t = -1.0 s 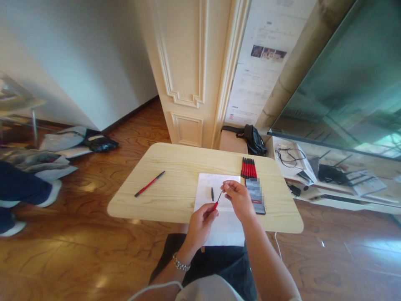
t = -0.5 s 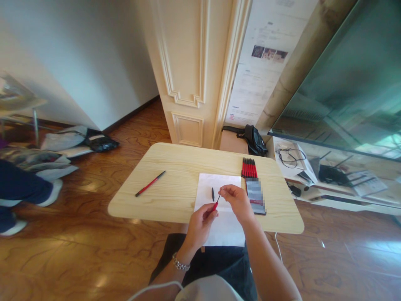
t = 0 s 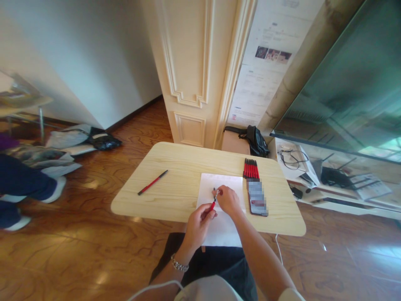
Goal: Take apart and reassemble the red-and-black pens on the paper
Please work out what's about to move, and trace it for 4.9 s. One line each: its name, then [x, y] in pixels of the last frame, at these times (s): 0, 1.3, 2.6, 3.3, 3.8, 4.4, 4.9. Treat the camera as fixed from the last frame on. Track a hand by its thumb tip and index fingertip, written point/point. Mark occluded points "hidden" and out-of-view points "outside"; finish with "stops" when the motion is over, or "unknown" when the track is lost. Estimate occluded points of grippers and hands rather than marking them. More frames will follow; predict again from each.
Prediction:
red-and-black pen: [211, 207] [215, 209] [218, 218] [218, 215] stops
black pen grip tip: [214, 193] [226, 187] [224, 204] [223, 202] stops
left hand: [215, 212]/[216, 206] [217, 212]/[219, 207] [221, 215]/[224, 215] [223, 215]/[222, 214] stops
right hand: [216, 191]/[218, 192] [230, 183]/[229, 181] [228, 198]/[225, 197] [226, 195]/[222, 195] [224, 195]/[223, 197] [225, 195]/[222, 198] [225, 195]/[221, 194]

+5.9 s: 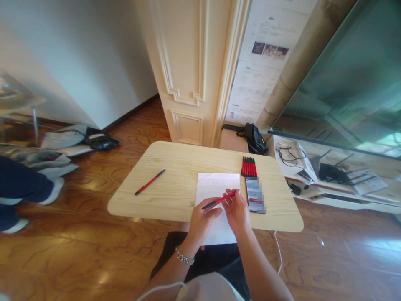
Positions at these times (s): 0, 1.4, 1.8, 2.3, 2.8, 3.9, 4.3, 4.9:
red-and-black pen: [219, 200] [237, 194] [228, 181] [219, 179] [215, 182] [242, 190] [238, 189] [225, 202]
black pen grip tip: [209, 206] [229, 206] [219, 183] [208, 181] [206, 182] [233, 197] [230, 195] [217, 191]
left hand: [222, 209]/[219, 200] [201, 193]/[205, 187] [202, 197]/[205, 188] [203, 197]/[204, 187] [202, 197]/[204, 188] [200, 195]/[201, 190] [217, 211]/[220, 207] [224, 198]/[224, 203]
right hand: [238, 191]/[233, 192] [249, 176]/[240, 180] [241, 171]/[231, 178] [214, 176]/[211, 179] [208, 181]/[208, 182] [256, 177]/[246, 188] [251, 177]/[248, 177] [229, 210]/[228, 206]

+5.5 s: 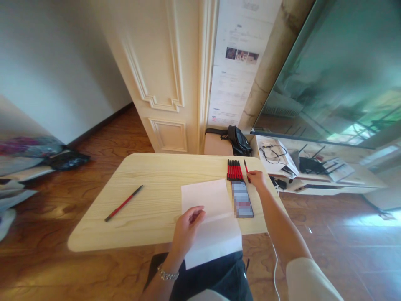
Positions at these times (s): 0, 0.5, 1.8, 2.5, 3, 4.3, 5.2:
red-and-black pen: [124, 203] [124, 203] [121, 208] [194, 214] [197, 212] [195, 217] [196, 233]
black pen grip tip: [137, 191] [137, 191] [134, 193] [197, 200] [198, 199] [195, 197] [198, 210]
white paper sheet: [209, 219] [209, 219] [209, 220] [203, 217] stops
left hand: [204, 214]/[204, 207] [198, 211]/[197, 206] [123, 207]/[124, 207] [195, 215]/[196, 216] [200, 216]/[197, 218] [187, 221]/[191, 220] [196, 221]/[198, 233]
right hand: [247, 173]/[247, 174] [243, 173]/[244, 174] [222, 210]/[221, 207] [208, 217]/[209, 207] [209, 216]/[209, 207] [193, 203]/[193, 210] [198, 202]/[193, 208]

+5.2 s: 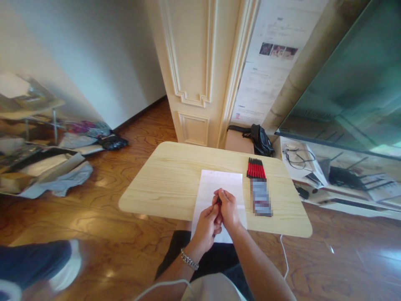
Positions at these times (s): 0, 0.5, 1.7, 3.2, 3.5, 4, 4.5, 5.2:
red-and-black pen: [217, 217] [216, 214] [216, 214] [209, 220] [206, 219] [211, 220] [209, 219] [213, 224]
black pen grip tip: [219, 197] [218, 195] [218, 195] [219, 184] [213, 189] stops
thin pen refill: hidden hidden hidden [214, 197] [210, 196] [216, 195] [214, 196] [226, 188]
left hand: [218, 205]/[219, 217] [218, 205]/[222, 215] [219, 206]/[221, 206] [212, 209]/[215, 205] [208, 208]/[211, 204] [214, 208]/[217, 205] [212, 207]/[214, 205] [217, 210]/[219, 212]
right hand: [221, 190]/[215, 194] [222, 190]/[215, 192] [222, 190]/[217, 190] [218, 182]/[218, 181] [212, 189]/[214, 191] [220, 186]/[219, 192] [219, 189]/[221, 193] [224, 186]/[224, 189]

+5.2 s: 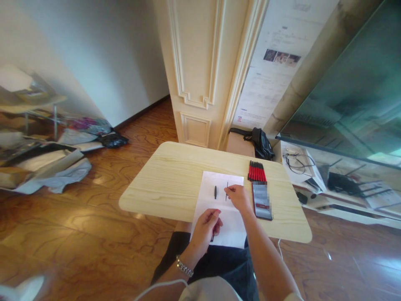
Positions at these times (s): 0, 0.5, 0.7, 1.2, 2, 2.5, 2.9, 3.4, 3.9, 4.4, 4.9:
red-and-black pen: [215, 227] [215, 226] [217, 225] [219, 228] [219, 222] [232, 203] [233, 195] [234, 197] [234, 197] [234, 193] [221, 210]
left hand: [218, 212]/[220, 214] [217, 208]/[220, 213] [221, 208]/[224, 216] [223, 211]/[225, 219] [221, 207]/[222, 214] [226, 209]/[224, 204] [215, 212]/[218, 209] [216, 214]/[218, 212] [222, 215]/[222, 211] [226, 217]/[225, 214] [224, 210]/[225, 205]
right hand: [226, 188]/[226, 192] [224, 191]/[222, 195] [224, 202]/[217, 203] [224, 208]/[220, 205] [231, 193]/[229, 195] [233, 202]/[232, 197] [235, 195]/[234, 195] [243, 198]/[239, 198] [240, 195]/[238, 194] [234, 188]/[235, 192] [224, 203]/[220, 205]

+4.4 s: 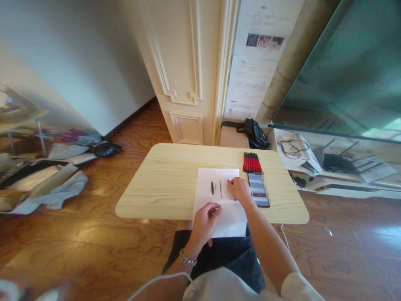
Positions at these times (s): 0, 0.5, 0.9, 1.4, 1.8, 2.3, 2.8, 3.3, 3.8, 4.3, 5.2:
red-and-black pen: [230, 186] [218, 205] [214, 205] [212, 206] [214, 207] [211, 207] [212, 205] [213, 206] [213, 207] [208, 206] [213, 206]
left hand: [222, 211]/[222, 209] [220, 205]/[221, 200] [217, 205]/[217, 203] [218, 206]/[219, 203] [218, 208]/[220, 204] [216, 208]/[218, 203] [216, 207]/[218, 202] [217, 207]/[220, 203] [218, 208]/[219, 205] [213, 206]/[214, 203] [217, 208]/[218, 205]
right hand: [230, 182]/[231, 186] [219, 198]/[216, 200] [227, 188]/[227, 187] [224, 188]/[221, 186] [220, 196]/[217, 195] [220, 185]/[223, 187] [224, 179]/[222, 178] [226, 181]/[224, 180] [220, 194]/[219, 197] [218, 185]/[218, 186] [224, 178]/[222, 178]

